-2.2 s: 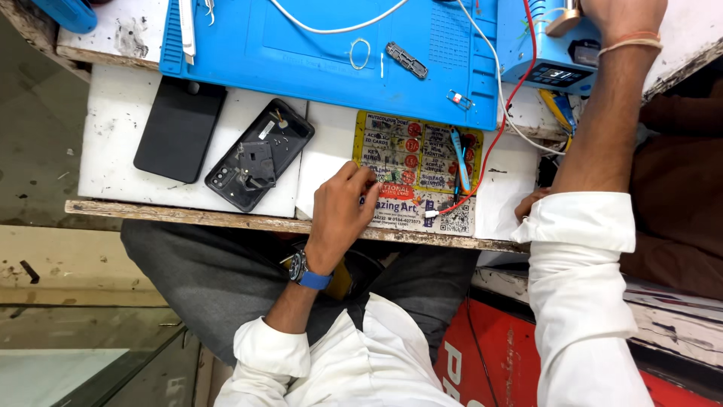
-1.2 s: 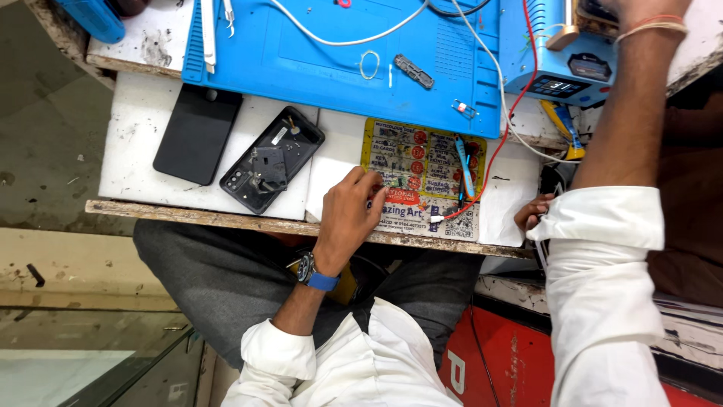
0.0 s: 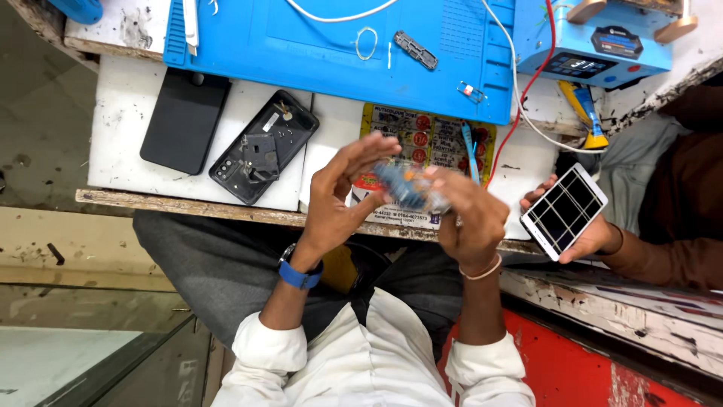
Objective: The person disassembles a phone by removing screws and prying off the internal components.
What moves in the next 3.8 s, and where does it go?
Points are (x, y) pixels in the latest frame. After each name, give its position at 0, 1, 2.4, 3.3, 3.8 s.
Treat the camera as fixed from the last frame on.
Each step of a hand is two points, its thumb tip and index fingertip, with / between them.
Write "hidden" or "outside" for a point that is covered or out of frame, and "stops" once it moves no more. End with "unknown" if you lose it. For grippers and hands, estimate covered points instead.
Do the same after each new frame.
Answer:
phone midframe with circuit board: (411, 188) (404, 199) (389, 219) (420, 184) (419, 183)
white-handled pry blade: (190, 23) (190, 23) hidden (524, 201) (519, 200)
left hand: (392, 196)/(381, 140) (405, 202)/(401, 178) (415, 222)/(379, 195) (445, 194)/(430, 133) (443, 193)/(431, 130)
right hand: (449, 192)/(440, 178) (479, 182)/(488, 169) (223, 21)/(240, 19) (468, 194)/(484, 181) (463, 190)/(481, 176)

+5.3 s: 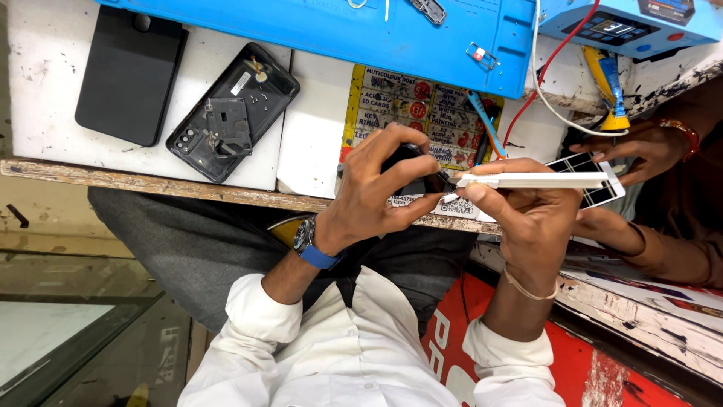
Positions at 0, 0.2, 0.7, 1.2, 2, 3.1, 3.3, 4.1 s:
phone midframe with circuit board: (412, 172) (411, 172) (409, 180) (405, 179) (400, 182) (393, 184) (391, 187) (390, 194)
copper-backed phone display panel: (410, 174) (408, 174) (405, 182) (400, 181) (395, 184) (388, 187) (386, 191) (386, 204)
white-handled pry blade: (531, 181) (531, 184) (528, 186) (516, 213) (462, 162) (447, 127) stops
left hand: (442, 197)/(434, 162) (440, 203)/(437, 175) (432, 209)/(429, 185) (426, 206)/(423, 181) (425, 213)/(421, 183) (417, 216)/(416, 192) (413, 218)/(401, 201) (413, 215)/(395, 188)
right hand: (470, 189)/(481, 172) (469, 194)/(480, 177) (459, 202)/(469, 184) (451, 212)/(462, 194) (439, 195)/(444, 177) (423, 203)/(421, 183) (417, 204)/(419, 185) (412, 211)/(413, 190)

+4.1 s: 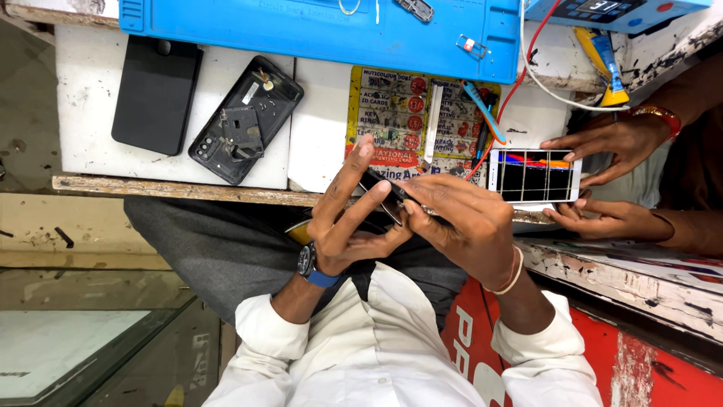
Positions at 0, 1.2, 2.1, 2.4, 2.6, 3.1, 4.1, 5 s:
phone midframe with circuit board: (386, 188) (390, 187) (404, 161) (411, 165) (420, 170) (469, 159) (432, 175) (348, 161)
copper-backed phone display panel: (383, 198) (372, 211) (335, 210) (337, 207) (338, 203) (329, 201) outside outside
left hand: (411, 207)/(388, 181) (389, 229)/(359, 213) (356, 209)/(335, 185) (356, 205)/(336, 178) (354, 204)/(336, 174) (342, 208)/(336, 179) (296, 14)/outside (311, 176)/(303, 161)
right hand: (408, 203)/(408, 182) (406, 190)/(413, 172) (387, 179)/(399, 169) (395, 177)/(402, 173) (407, 178)/(415, 169) (448, 173)/(461, 160) (454, 173)/(435, 157) (458, 139)/(459, 127)

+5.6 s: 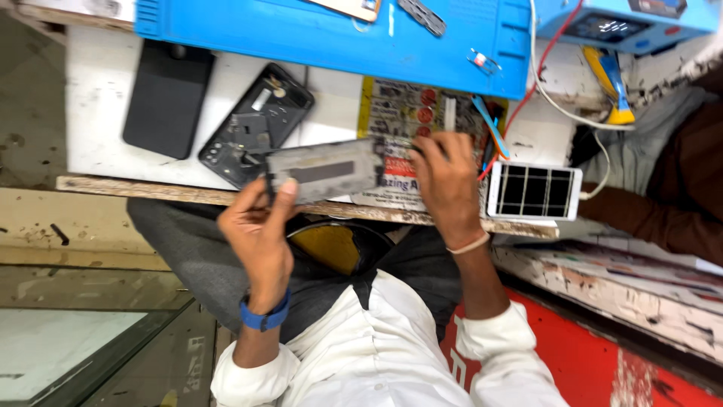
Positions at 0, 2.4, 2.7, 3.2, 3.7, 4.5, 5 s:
phone midframe with circuit board: (324, 172) hidden (397, 160) stops
white-handled pry blade: (450, 116) (486, 136) stops
blue rotary glue remover tool: hidden hidden (514, 208) (447, 268) (454, 260) (439, 261) (420, 259)
left hand: (292, 183)/(287, 173) (369, 154)/(359, 140) (369, 156)/(362, 149) (370, 171)/(362, 143) (368, 167)/(366, 140) stops

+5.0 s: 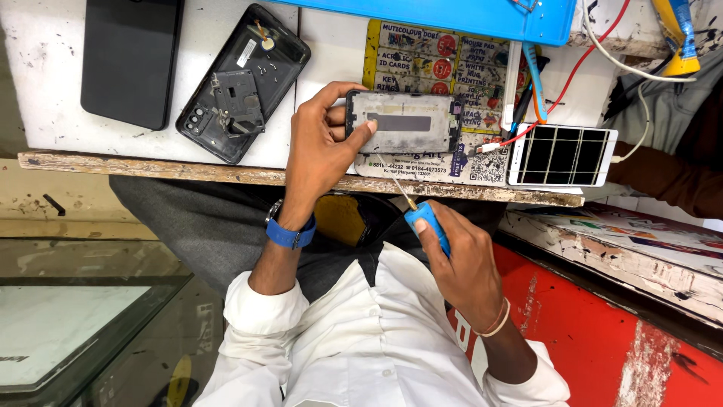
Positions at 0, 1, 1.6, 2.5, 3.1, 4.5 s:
blue rotary glue remover tool: (430, 231) (436, 230) (450, 189) (453, 164) (470, 193) (405, 185)
right hand: (422, 221)/(425, 205) (429, 221)/(432, 203) (444, 174)/(456, 160) (423, 169)/(442, 137) (434, 192)/(441, 161) (390, 177)/(404, 157)

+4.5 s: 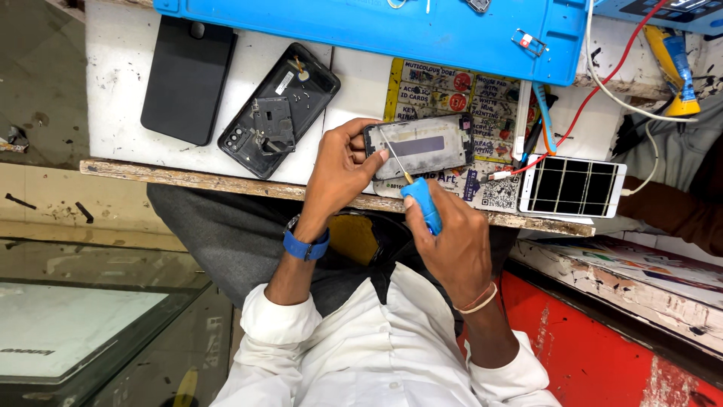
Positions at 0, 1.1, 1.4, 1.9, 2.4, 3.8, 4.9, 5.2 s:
blue rotary glue remover tool: (424, 207) (423, 208) (422, 207) (421, 208) (425, 206) (451, 202) (444, 198) (442, 198)
right hand: (410, 199)/(424, 181) (408, 202)/(422, 181) (408, 200)/(421, 183) (406, 202)/(421, 182) (410, 201)/(421, 184) (439, 193)/(454, 177) (430, 190)/(438, 177) (427, 190)/(435, 176)

